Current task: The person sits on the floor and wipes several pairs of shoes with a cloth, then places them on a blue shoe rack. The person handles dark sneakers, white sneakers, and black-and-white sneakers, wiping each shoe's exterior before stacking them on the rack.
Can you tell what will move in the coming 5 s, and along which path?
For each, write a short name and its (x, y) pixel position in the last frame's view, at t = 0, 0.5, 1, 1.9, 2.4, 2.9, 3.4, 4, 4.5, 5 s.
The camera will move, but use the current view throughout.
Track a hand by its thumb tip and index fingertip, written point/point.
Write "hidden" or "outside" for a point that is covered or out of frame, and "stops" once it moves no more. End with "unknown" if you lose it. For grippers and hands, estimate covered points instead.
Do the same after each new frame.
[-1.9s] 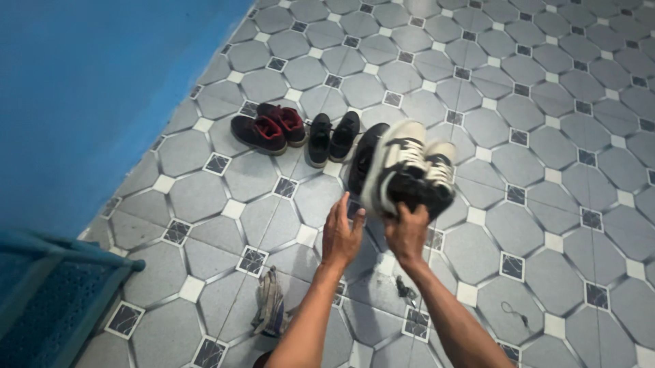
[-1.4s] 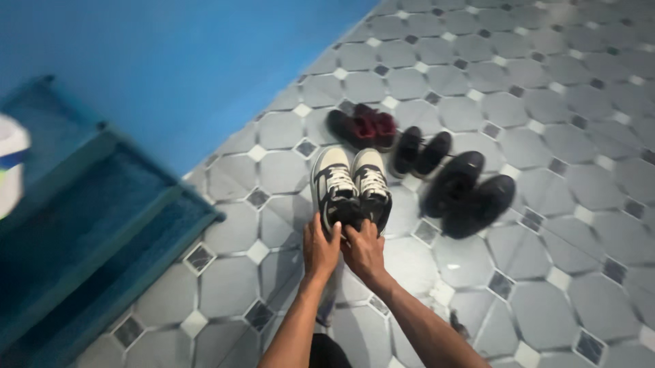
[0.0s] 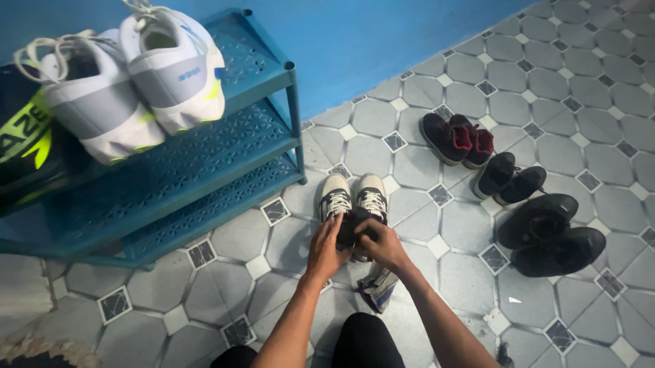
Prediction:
black-and-white sneaker (right foot): (372, 208) (372, 208) (371, 198) (375, 211) (375, 210) (371, 210) (373, 214) (400, 196) (387, 225) (388, 206)
grey patterned cloth: (378, 286) (378, 286) (378, 286) (378, 286) (387, 274) (403, 247) (410, 241) (399, 239) (420, 197) (374, 278)
black socks: (352, 227) (343, 231) (373, 213) (437, 231) stops
left hand: (347, 248)/(341, 217) (333, 229)/(326, 226) (370, 228)/(363, 214) (374, 251)/(372, 236) (370, 265)/(378, 243) (376, 254)/(375, 242) (375, 247)/(376, 235) (371, 243)/(375, 231) (373, 254)/(372, 231) (360, 262)/(367, 243)
right hand: (363, 239)/(358, 233) (359, 242)/(362, 211) (383, 212)/(374, 210) (430, 243)/(443, 242) (385, 273)/(395, 273) (409, 253)/(403, 248) (415, 251)/(412, 240) (410, 252)/(400, 227) (427, 200)/(430, 167) (390, 268)/(383, 240)

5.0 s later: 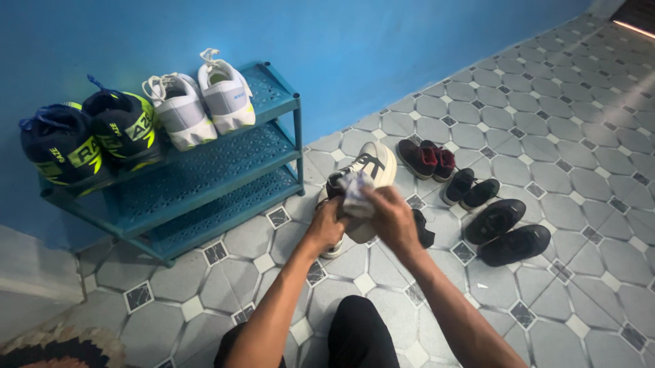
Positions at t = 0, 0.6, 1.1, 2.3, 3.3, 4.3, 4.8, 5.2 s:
black-and-white sneaker (right foot): (366, 179) (367, 183) (364, 181) (361, 191) (362, 181) (364, 188) (380, 180) (372, 176)
grey patterned cloth: (357, 194) (364, 198) (366, 202) (380, 166) (404, 160) (396, 193) (406, 187) (399, 189)
left hand: (350, 215)/(354, 203) (355, 219)/(358, 206) (345, 222)/(353, 207) (343, 231)/(353, 217) (342, 229)/(352, 218) (345, 170)/(341, 168) (384, 238)/(387, 168) (368, 207)/(388, 169)
right hand: (369, 211)/(363, 190) (373, 206)/(372, 193) (375, 222)/(369, 198) (390, 190)/(383, 167) (398, 164)/(402, 149) (394, 209)/(397, 181) (403, 211)/(408, 181) (387, 206)/(398, 175)

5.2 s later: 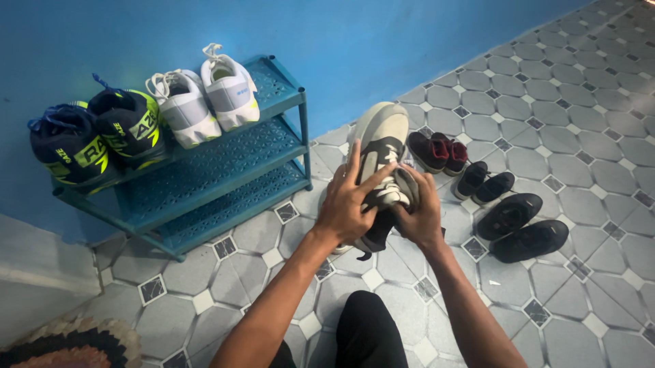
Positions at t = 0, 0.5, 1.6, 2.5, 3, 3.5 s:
black-and-white sneaker (right foot): (379, 172) (382, 191) (365, 186) (366, 203) (366, 209) (374, 204)
grey patterned cloth: (405, 186) (435, 144) (400, 136) (391, 140) (374, 157) (418, 140)
left hand: (374, 204)/(395, 165) (365, 220)/(371, 171) (353, 227)/(376, 198) (361, 235)/(374, 205) (360, 231)/(369, 203) (352, 230)/(370, 201)
right hand: (394, 202)/(406, 170) (431, 134)/(434, 115) (397, 147)/(398, 130) (381, 162)/(368, 154) (371, 175)/(365, 159) (414, 136)/(417, 125)

